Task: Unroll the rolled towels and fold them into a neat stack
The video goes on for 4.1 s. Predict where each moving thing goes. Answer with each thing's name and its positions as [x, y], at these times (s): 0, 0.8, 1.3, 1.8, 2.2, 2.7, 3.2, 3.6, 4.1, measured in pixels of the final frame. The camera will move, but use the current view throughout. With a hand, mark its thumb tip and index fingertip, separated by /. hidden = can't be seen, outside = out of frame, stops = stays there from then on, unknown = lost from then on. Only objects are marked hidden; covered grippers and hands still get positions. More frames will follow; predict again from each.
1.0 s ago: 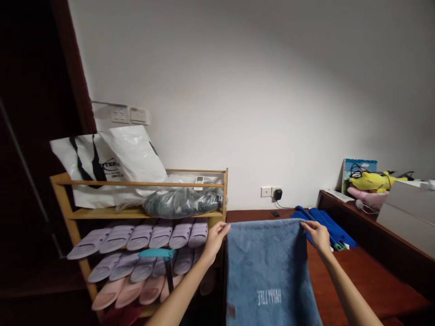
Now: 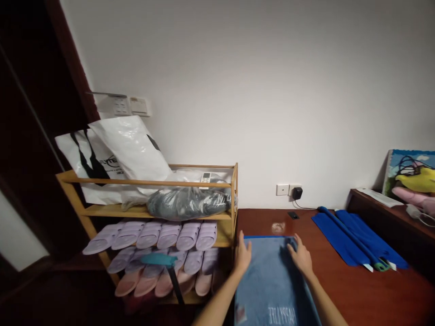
grey-blue towel with HAPPY LIFE lettering: [273, 285] [277, 282] [277, 280] [277, 280] [272, 260] [268, 245] [265, 236] stops
bright blue towel with white tag: [337, 240] [337, 240] [337, 240] [337, 240] [337, 240] [337, 240] [337, 240] [338, 234] [337, 260]
bright blue folded towel: [265, 236] [265, 236] [265, 236] [265, 236] [263, 223] hidden hidden hidden hidden
left hand: [250, 241]/[246, 232] [269, 301]/[269, 271] [269, 320]/[270, 290] outside/[273, 298] [272, 290]/[268, 268] [266, 268]/[263, 252] [265, 257]/[264, 244] [271, 269]/[270, 251] [272, 266]/[271, 249]
right hand: [291, 245]/[294, 236] [294, 317]/[292, 291] unknown

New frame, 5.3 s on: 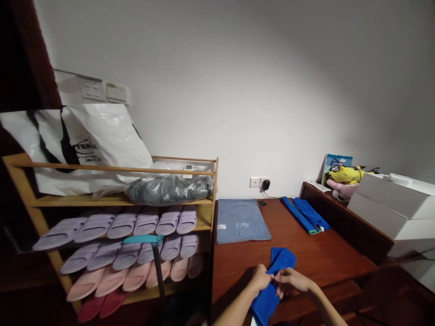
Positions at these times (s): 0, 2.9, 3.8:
bright blue towel with white tag: [273, 284] [258, 254] [260, 273]
left hand: [274, 276]/[271, 276] [210, 247]/[207, 245] [244, 280]/[242, 261]

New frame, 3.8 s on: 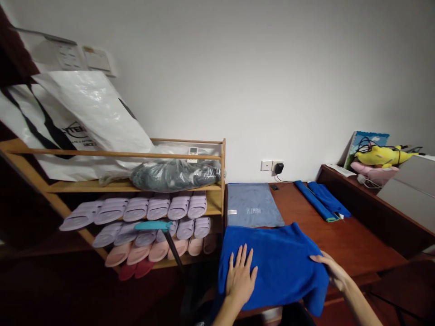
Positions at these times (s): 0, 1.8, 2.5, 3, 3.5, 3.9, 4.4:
bright blue towel with white tag: [273, 265] [279, 274] [269, 264] [268, 265] [273, 270] [272, 270] [276, 274]
left hand: [255, 268]/[253, 249] [220, 233]/[219, 235] [220, 237]/[220, 241] [209, 224]/[210, 224] [209, 239]/[210, 239] [204, 243]/[208, 243] [208, 249]/[207, 247]
right hand: [310, 256]/[305, 252] [347, 257]/[338, 250] [329, 246]/[331, 245] [332, 252]/[334, 252] [346, 255]/[342, 263] [353, 257]/[346, 255] [349, 254]/[347, 253]

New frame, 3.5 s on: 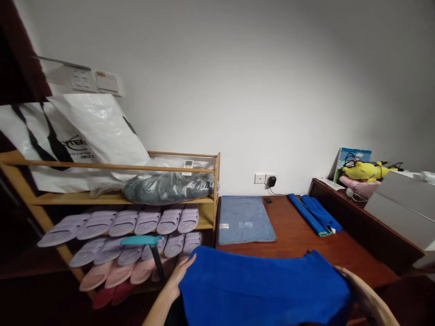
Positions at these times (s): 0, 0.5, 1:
left hand: [199, 255]/[200, 255] [193, 260]/[198, 260] [197, 267]/[197, 264]
right hand: [337, 270]/[334, 279] [344, 272]/[338, 270] [340, 269]/[340, 268]

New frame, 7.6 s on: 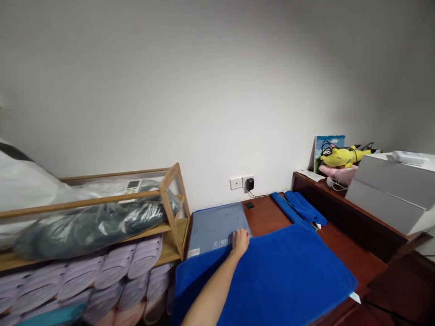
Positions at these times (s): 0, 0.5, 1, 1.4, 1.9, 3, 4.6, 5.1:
bright blue towel with white tag: [268, 276] [269, 276] [279, 302] [235, 309] [206, 301] [223, 296] outside outside
left hand: [252, 236]/[248, 235] [256, 237]/[252, 234] [240, 215]/[237, 215] [173, 239]/[186, 228] [134, 245]/[149, 236] [161, 242]/[158, 242] unknown

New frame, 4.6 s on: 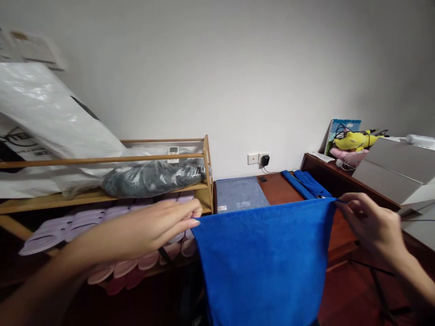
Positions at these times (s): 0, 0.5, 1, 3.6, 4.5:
grey-blue towel with HAPPY LIFE lettering: [241, 196] [241, 196] [241, 196] [244, 200] [246, 221]
bright blue towel with white tag: [265, 267] [256, 250] [250, 235] [251, 235] [255, 252]
right hand: [339, 205]/[341, 202] [281, 195]/[284, 198] [264, 197]/[265, 194] [258, 232]/[259, 221] [274, 247]/[271, 238]

